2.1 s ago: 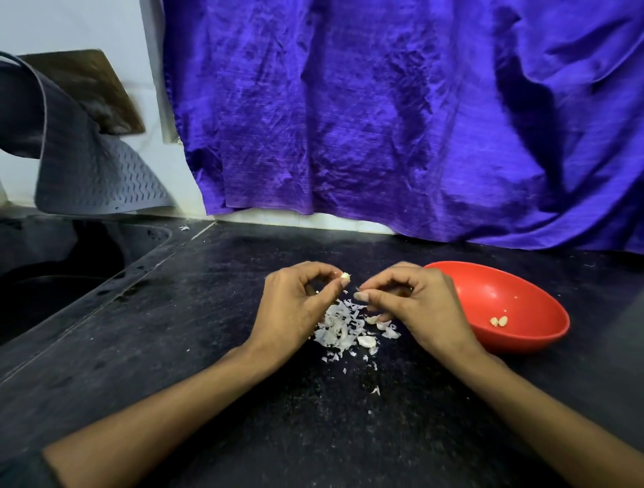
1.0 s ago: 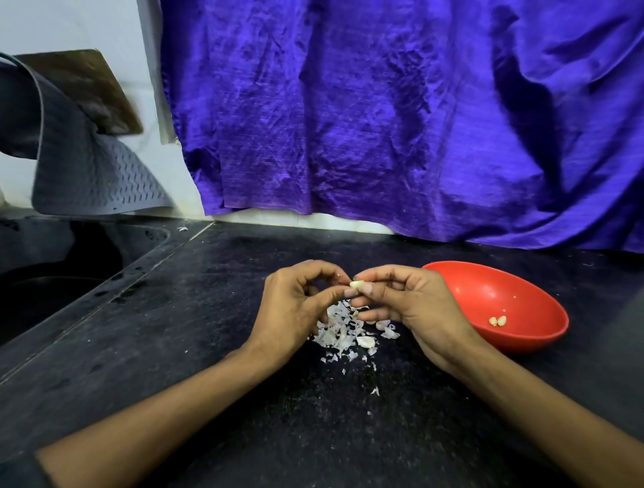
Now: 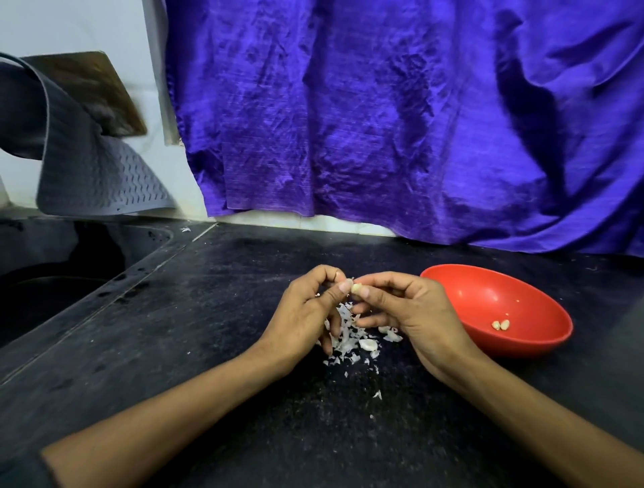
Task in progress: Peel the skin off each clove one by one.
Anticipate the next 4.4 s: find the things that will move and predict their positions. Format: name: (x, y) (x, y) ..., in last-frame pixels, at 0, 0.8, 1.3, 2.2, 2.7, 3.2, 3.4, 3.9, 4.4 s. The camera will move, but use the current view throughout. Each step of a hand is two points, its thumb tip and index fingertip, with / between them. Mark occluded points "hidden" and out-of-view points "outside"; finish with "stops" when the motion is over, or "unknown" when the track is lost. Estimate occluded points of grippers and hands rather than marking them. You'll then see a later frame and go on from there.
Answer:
small garlic clove: (356, 288) (366, 276) (361, 285) (356, 291) (362, 283) (361, 286) (360, 285) (359, 289) (357, 292)
left hand: (350, 282)/(349, 291) (349, 293)/(352, 277) (346, 272)/(355, 276) (352, 286)/(353, 293) (342, 275)/(339, 281) (346, 282)/(345, 285) (351, 281)/(352, 282) (355, 286)/(351, 290) (350, 287)/(344, 293)
right hand: (360, 292)/(352, 285) (372, 278)/(360, 278) (368, 287)/(356, 284) (362, 295)/(351, 289) (368, 288)/(358, 283) (366, 293)/(356, 282) stops

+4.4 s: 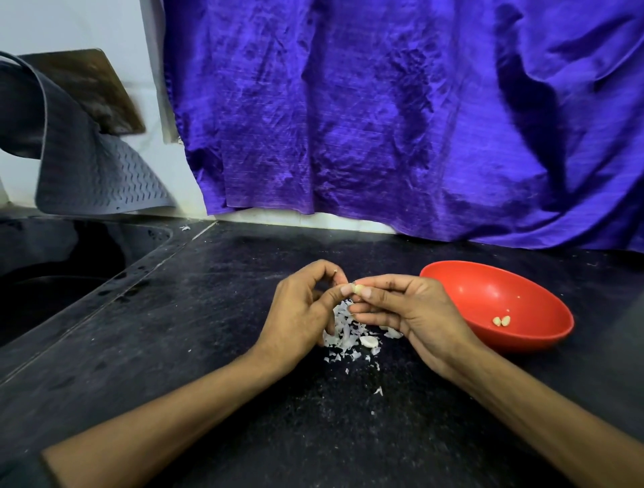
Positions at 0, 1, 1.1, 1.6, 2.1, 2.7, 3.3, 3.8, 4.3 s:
small garlic clove: (357, 289) (361, 281) (360, 283) (358, 283) (360, 289) (359, 292) (356, 288) (367, 281) (371, 282)
left hand: (350, 284)/(344, 290) (341, 286)/(337, 279) (344, 283)/(344, 282) (351, 281)/(355, 285) (352, 286)/(359, 289) (352, 289)/(357, 291) (342, 277)/(348, 287) (346, 285)/(348, 287) (342, 299)/(351, 281)

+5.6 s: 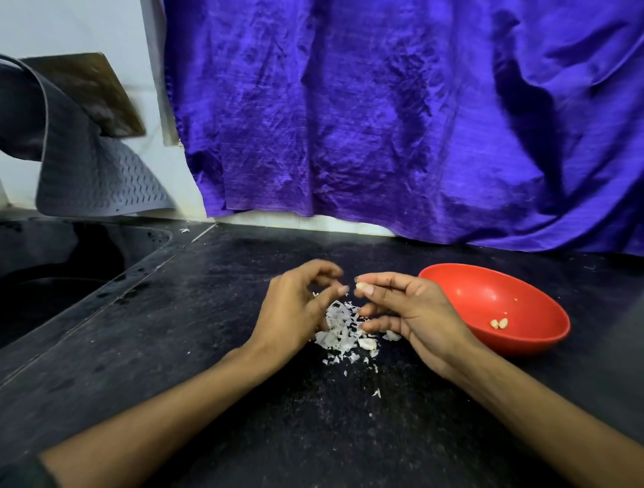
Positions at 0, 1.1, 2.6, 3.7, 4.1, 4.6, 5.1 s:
small garlic clove: (360, 287) (356, 288) (368, 273) (355, 300) (365, 289) (366, 292) (366, 297)
left hand: (343, 286)/(345, 279) (354, 284)/(350, 288) (346, 289)/(339, 292) (357, 298)/(336, 276) (346, 291)/(338, 284) (346, 288)/(334, 288) (330, 292)/(320, 285)
right hand: (364, 292)/(355, 284) (362, 295)/(349, 289) (373, 275)/(365, 272) (351, 308)/(350, 297) (355, 296)/(356, 290) (357, 298)/(359, 295) (364, 303)/(355, 295)

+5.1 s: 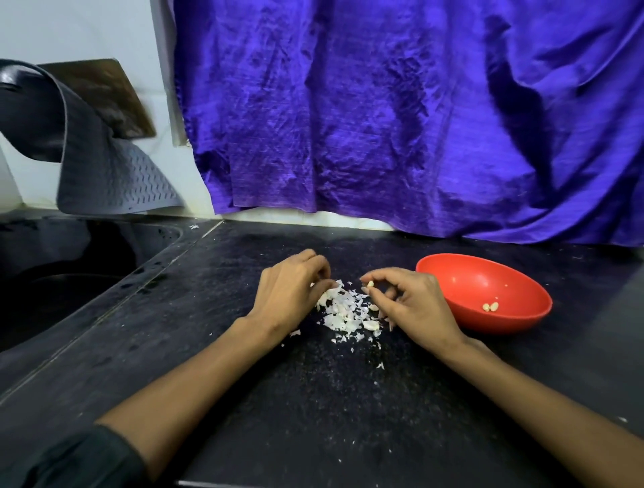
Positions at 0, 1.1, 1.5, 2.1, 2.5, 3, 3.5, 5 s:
small garlic clove: (369, 285) (487, 308) stops
plump garlic clove: (371, 325) (371, 325) (371, 325) (371, 325) (373, 328) (366, 291) (361, 288) (360, 292)
left hand: (337, 280)/(327, 273) (447, 271)/(467, 253) (425, 272)/(442, 255) (336, 287)/(355, 283) (334, 292)/(355, 291) (360, 284)/(364, 282) (357, 286)/(357, 287) (360, 284)/(333, 246)
right hand: (368, 288)/(360, 282) (488, 275)/(487, 267) (515, 268)/(511, 263) (405, 316)/(394, 318) (369, 331)/(372, 325) (364, 293)/(364, 287) (359, 298)/(360, 280) (359, 301)/(354, 287)

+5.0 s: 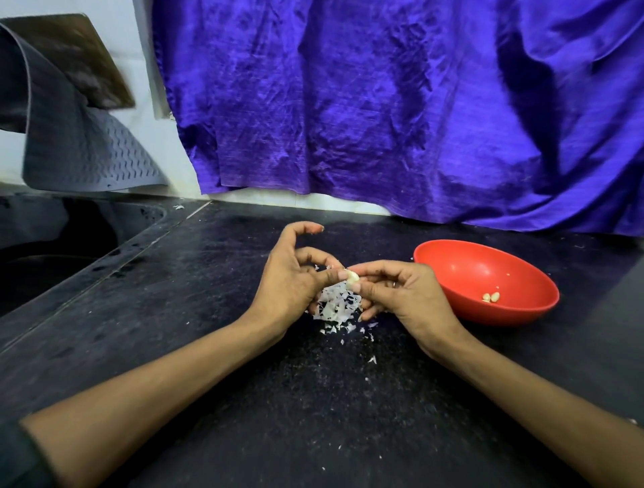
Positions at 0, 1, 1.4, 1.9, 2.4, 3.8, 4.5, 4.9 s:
left hand: (352, 270)/(324, 228) (342, 282)/(321, 259) (340, 282)/(326, 263) (330, 275)/(330, 266) (346, 267)/(349, 260) (348, 267)/(341, 274) (345, 264)/(339, 278) (350, 268)/(344, 277)
right hand: (351, 288)/(346, 274) (348, 292)/(343, 282) (345, 294)/(342, 283) (352, 282)/(350, 274) (358, 275)/(351, 264) (353, 283)/(344, 282) (349, 285)/(341, 282) (357, 280)/(345, 274)

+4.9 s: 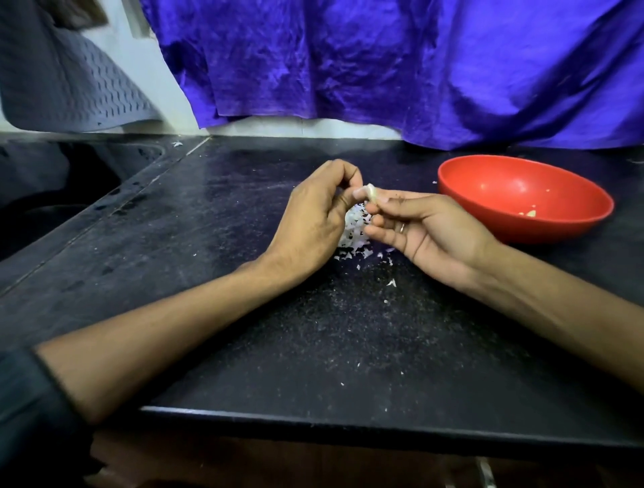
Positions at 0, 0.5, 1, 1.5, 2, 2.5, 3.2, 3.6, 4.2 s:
left hand: (365, 186)/(358, 195) (358, 190)/(360, 183) (365, 181)/(360, 182) (369, 189)/(364, 193) (360, 190)/(366, 183) (370, 186)/(360, 184) (364, 188)/(360, 189) (359, 188)/(354, 196) (353, 184)/(363, 174)

